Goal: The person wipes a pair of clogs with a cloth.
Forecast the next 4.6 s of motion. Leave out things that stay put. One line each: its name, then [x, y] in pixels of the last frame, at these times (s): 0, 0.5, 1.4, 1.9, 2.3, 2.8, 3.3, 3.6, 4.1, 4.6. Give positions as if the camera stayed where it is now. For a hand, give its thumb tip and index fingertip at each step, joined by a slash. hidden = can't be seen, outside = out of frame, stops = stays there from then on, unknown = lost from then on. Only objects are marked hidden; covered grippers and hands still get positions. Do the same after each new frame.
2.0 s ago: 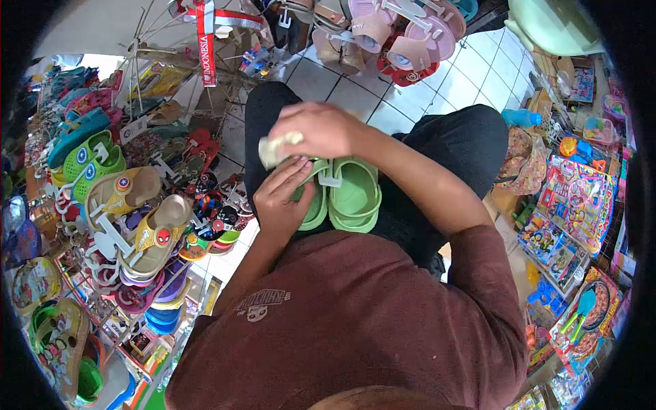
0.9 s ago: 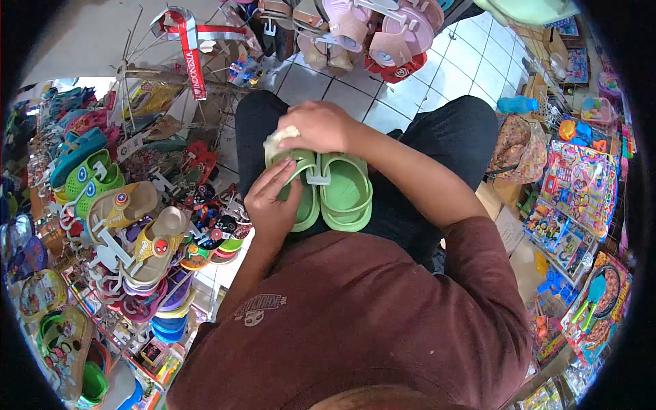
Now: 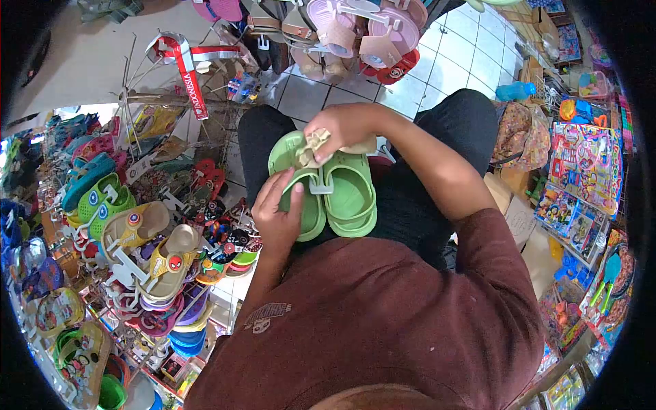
pair of light green clogs on a white hanger: [323, 186] [324, 185] [310, 189] [296, 165] [300, 164] [298, 163] [301, 165] stops
pale yellow cloth: [324, 145] [315, 122] [321, 125] [334, 92] [358, 131] [345, 153] [353, 161] [368, 180] [361, 152] [358, 164]
left hand: [296, 184]/[292, 170] [286, 163]/[283, 165] [293, 140]/[275, 116] [266, 138]/[245, 136] [287, 129]/[278, 116] [289, 130]/[273, 117] [290, 135]/[273, 119] [292, 135]/[277, 120] stops
right hand: [318, 153]/[315, 138] [310, 138]/[312, 118] [301, 119]/[299, 110] [313, 79]/[321, 68] [353, 147]/[342, 131] [345, 157]/[336, 148] [346, 165]/[352, 155] [337, 184]/[344, 176] [357, 156]/[350, 147] [357, 170]/[358, 159]

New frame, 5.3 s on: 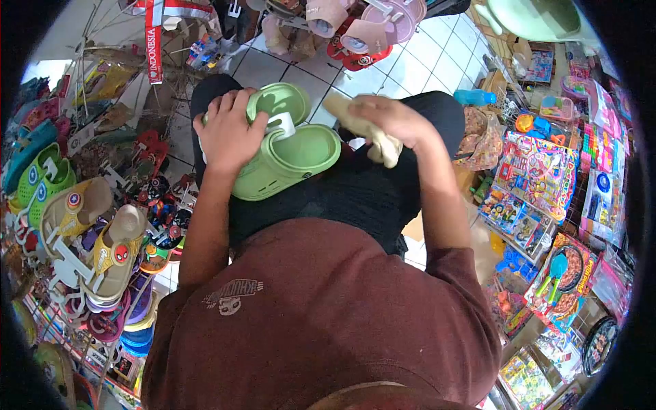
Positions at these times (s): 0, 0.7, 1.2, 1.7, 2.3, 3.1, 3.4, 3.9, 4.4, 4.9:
pair of light green clogs on a white hanger: [274, 140] [237, 153] [234, 152] [237, 154] [244, 163] [247, 162] [247, 157] [248, 156] [254, 156] [257, 155]
pale yellow cloth: [365, 129] [318, 146] [291, 113] [282, 118] [269, 116] [290, 117] [295, 114] [295, 110] [302, 109] [304, 107]
left hand: [259, 114]/[250, 93] [232, 121]/[223, 98] [218, 132]/[220, 100] [239, 138]/[227, 101] [250, 150]/[244, 134] [253, 166]/[240, 133] [224, 158]/[187, 126] [233, 178]/[192, 164] [220, 181]/[190, 154] [241, 127]/[230, 104]
right hand: [349, 112]/[344, 114] [305, 128]/[297, 133] [276, 87]/[266, 92] [269, 88]/[251, 103] [253, 84]/[239, 94] [280, 88]/[262, 96] [284, 85]/[270, 94] [289, 81]/[273, 90] [291, 80]/[277, 90] [292, 78]/[280, 87]

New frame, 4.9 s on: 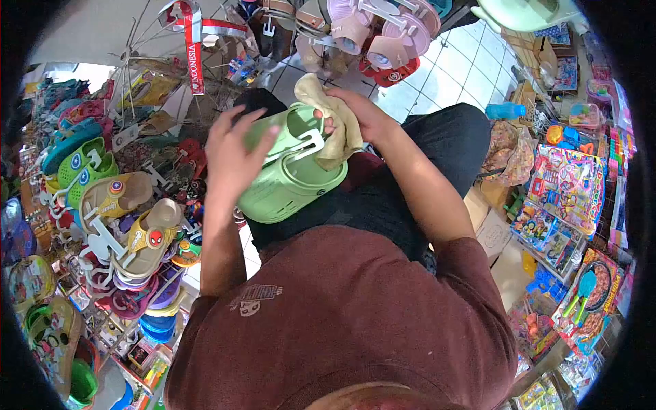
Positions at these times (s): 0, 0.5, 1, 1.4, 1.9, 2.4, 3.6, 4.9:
pale yellow cloth: [333, 119] [327, 114] [332, 115] [317, 116] [327, 123] [342, 113] [327, 130] [350, 99]
left hand: [275, 135]/[265, 114] [306, 157]/[298, 137] [307, 163]/[297, 137] [306, 140]/[276, 108] [306, 139]/[291, 120] [295, 124]/[293, 113] [298, 117]/[291, 120] [283, 117]/[280, 121]
right hand: [322, 92]/[311, 100] [319, 84]/[306, 93] [324, 86]/[312, 92] [306, 89]/[295, 94] [309, 100]/[303, 108] [318, 133]/[311, 132] [322, 139]/[313, 133] [349, 81]/[340, 74]

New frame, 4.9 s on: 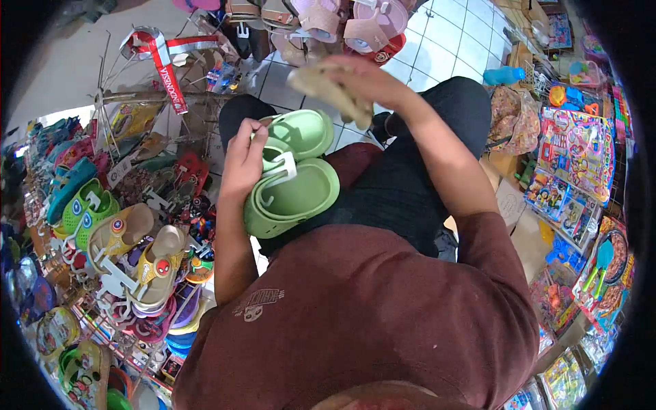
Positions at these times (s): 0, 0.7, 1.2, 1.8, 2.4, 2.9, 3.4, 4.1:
pair of light green clogs on a white hanger: [287, 172] [294, 177] [294, 180] [292, 180] [291, 179] [293, 177] [291, 171] [271, 166]
pale yellow cloth: [330, 94] [344, 124] [350, 126] [354, 122] [351, 122] [331, 120] [325, 109] [319, 87]
left hand: [263, 126]/[262, 130] [283, 134]/[281, 136] [275, 134]/[277, 134] [275, 132]/[277, 134] [274, 132]/[275, 132] [276, 130]/[275, 131] [284, 117]/[277, 121] [233, 122]/[242, 131]
right hand: [324, 76]/[316, 68] [321, 123]/[319, 111] [323, 119]/[322, 117] [329, 126]/[321, 117] [334, 123]/[323, 113] [308, 112]/[302, 102] [312, 130]/[301, 117] [310, 81]/[305, 62]

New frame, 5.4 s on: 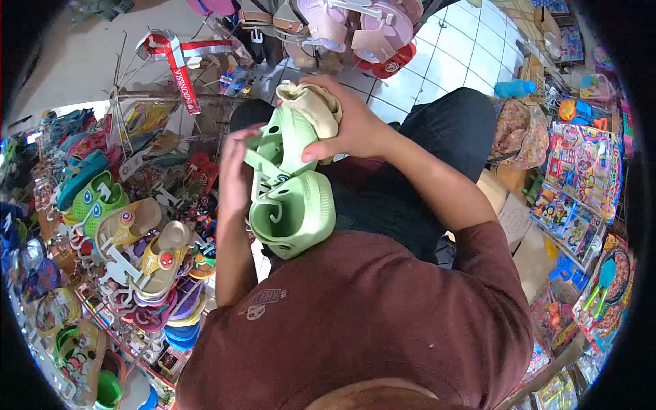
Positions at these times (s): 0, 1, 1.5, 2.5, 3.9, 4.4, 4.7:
pair of light green clogs on a white hanger: [288, 179] [279, 178] [273, 167] [260, 178] [283, 192] stops
pale yellow cloth: [314, 108] [313, 105] [319, 100] [293, 143] [330, 186] [320, 156] [318, 162]
left hand: [238, 140]/[254, 131] [276, 202]/[257, 184] [223, 135]/[232, 118] [262, 141]/[255, 113] [287, 126]/[286, 145] [282, 128]/[288, 144] [270, 113]/[280, 141]
right hand: [304, 160]/[294, 86] [295, 157]/[298, 88] [293, 130]/[315, 76] [289, 160]/[271, 124] [316, 218]/[296, 215] [299, 192]/[279, 190] [304, 204]/[282, 201]

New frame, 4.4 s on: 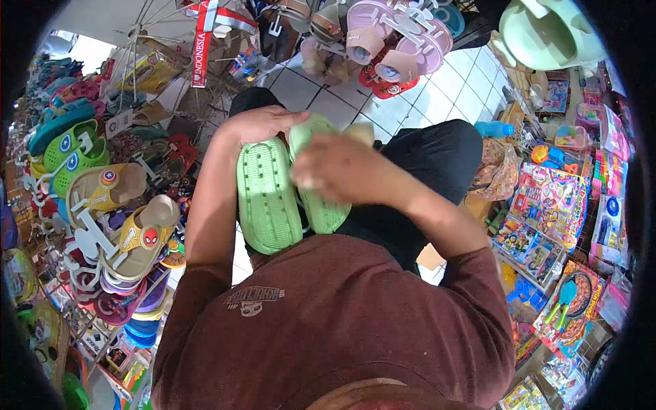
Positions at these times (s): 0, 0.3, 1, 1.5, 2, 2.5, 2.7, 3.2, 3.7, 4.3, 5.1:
pair of light green clogs on a white hanger: [292, 184] [291, 181] [300, 185] [299, 177] [302, 164] [285, 174] [287, 174] [287, 175] [286, 176] [290, 175] [293, 175]
pale yellow cloth: [346, 152] [346, 157] [371, 103] [357, 99] [349, 107] [341, 139] [356, 145] [361, 143] [359, 144] [371, 150] [349, 150]
left hand: [306, 119]/[300, 137] [300, 100]/[295, 132] [279, 72]/[309, 124] [305, 149]/[307, 139] [288, 112]/[297, 90] [287, 102]/[289, 118] [287, 104]/[290, 114] [284, 109]/[289, 114] [280, 104]/[287, 115] [286, 104]/[289, 113] [285, 103]/[293, 113]
right hand: [316, 184]/[298, 178] [320, 196]/[302, 189] [318, 151]/[313, 145] [348, 83]/[340, 73] [341, 90]/[332, 73] [327, 137]/[317, 119] [339, 148]/[327, 135] [341, 144]/[327, 132] [344, 149]/[328, 135] [360, 159]/[339, 147] [331, 146]/[318, 126]

